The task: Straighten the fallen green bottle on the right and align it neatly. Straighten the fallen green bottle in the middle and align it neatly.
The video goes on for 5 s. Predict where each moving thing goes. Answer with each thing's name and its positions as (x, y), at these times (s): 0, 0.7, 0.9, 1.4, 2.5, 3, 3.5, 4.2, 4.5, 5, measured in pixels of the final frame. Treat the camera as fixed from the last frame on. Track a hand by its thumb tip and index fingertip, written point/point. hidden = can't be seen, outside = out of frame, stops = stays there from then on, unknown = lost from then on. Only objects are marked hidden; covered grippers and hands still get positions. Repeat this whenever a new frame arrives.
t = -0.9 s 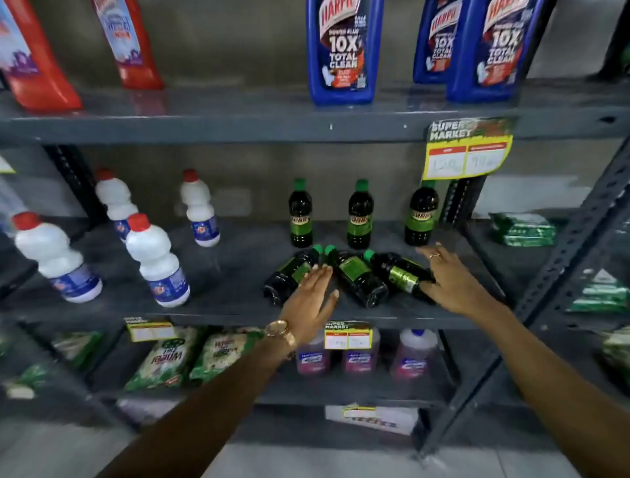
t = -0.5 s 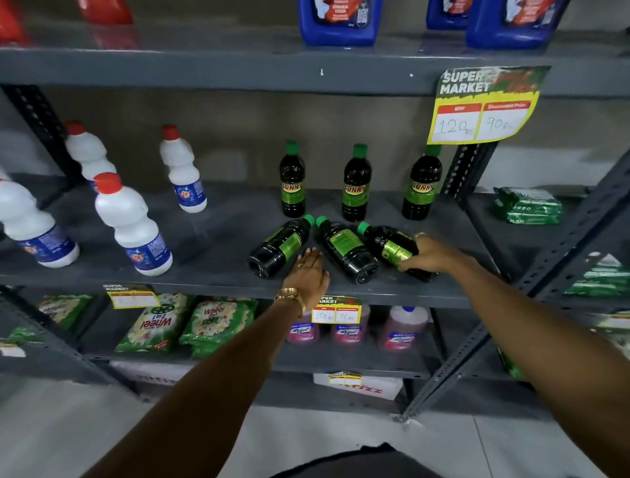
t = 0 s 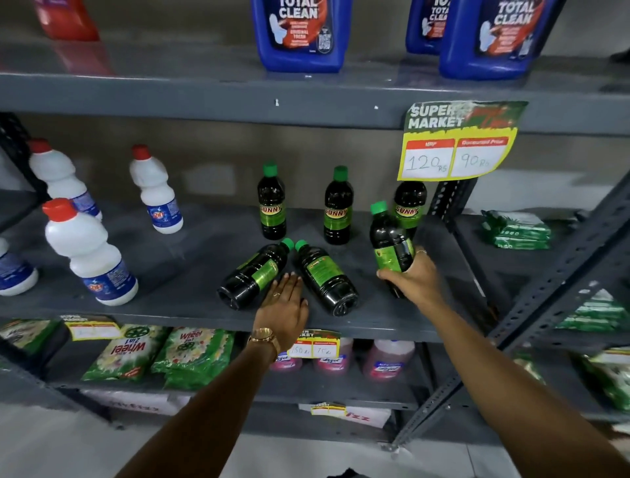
dark bottle with green cap and label: (392, 249) (415, 239) (414, 240) (416, 239) (425, 282) (425, 287) (433, 285) stops
dark bottle with green cap and label: (326, 278) (326, 278) (326, 278) (326, 278) (326, 278) (326, 278) (328, 273) (337, 243) stops
left hand: (303, 298)/(297, 273) (304, 297)/(297, 273) (304, 298)/(297, 273) (306, 297)/(300, 272) (306, 296)/(300, 272) (307, 299)/(299, 276) (257, 269)/(261, 246) (226, 274)/(230, 256) stops
right hand: (378, 274)/(400, 259) (392, 263)/(424, 248) (394, 269)/(420, 245) (392, 266)/(426, 248) (397, 309)/(429, 285) (395, 317)/(440, 292) (319, 292)/(354, 264) (310, 254)/(345, 245) (303, 251)/(343, 236) (310, 264)/(343, 249)

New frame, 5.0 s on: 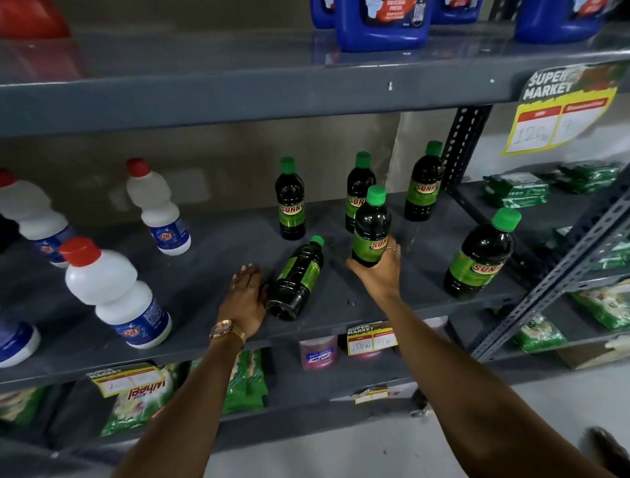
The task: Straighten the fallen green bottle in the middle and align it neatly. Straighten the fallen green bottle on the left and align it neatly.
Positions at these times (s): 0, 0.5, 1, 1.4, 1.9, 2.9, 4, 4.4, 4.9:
dark bottle with green cap and label: (371, 229) (371, 232) (394, 261) (399, 268) stops
dark bottle with green cap and label: (296, 279) (296, 279) (296, 279) (296, 279) (296, 279) (312, 239) (306, 242) (302, 241) (306, 280)
left hand: (265, 285)/(261, 265) (264, 284)/(261, 266) (260, 286)/(258, 266) (263, 288)/(260, 268) (265, 288)/(263, 269) (261, 285)/(245, 269) (259, 285)/(243, 269) (259, 283)/(244, 268) (270, 315)/(272, 283)
right hand: (348, 260)/(376, 238) (346, 264)/(375, 239) (369, 294)/(392, 269) (374, 303)/(397, 277) (371, 319)/(424, 291) (289, 255)/(320, 239) (293, 281)/(309, 250) (290, 282)/(307, 255) (300, 329)/(312, 291)

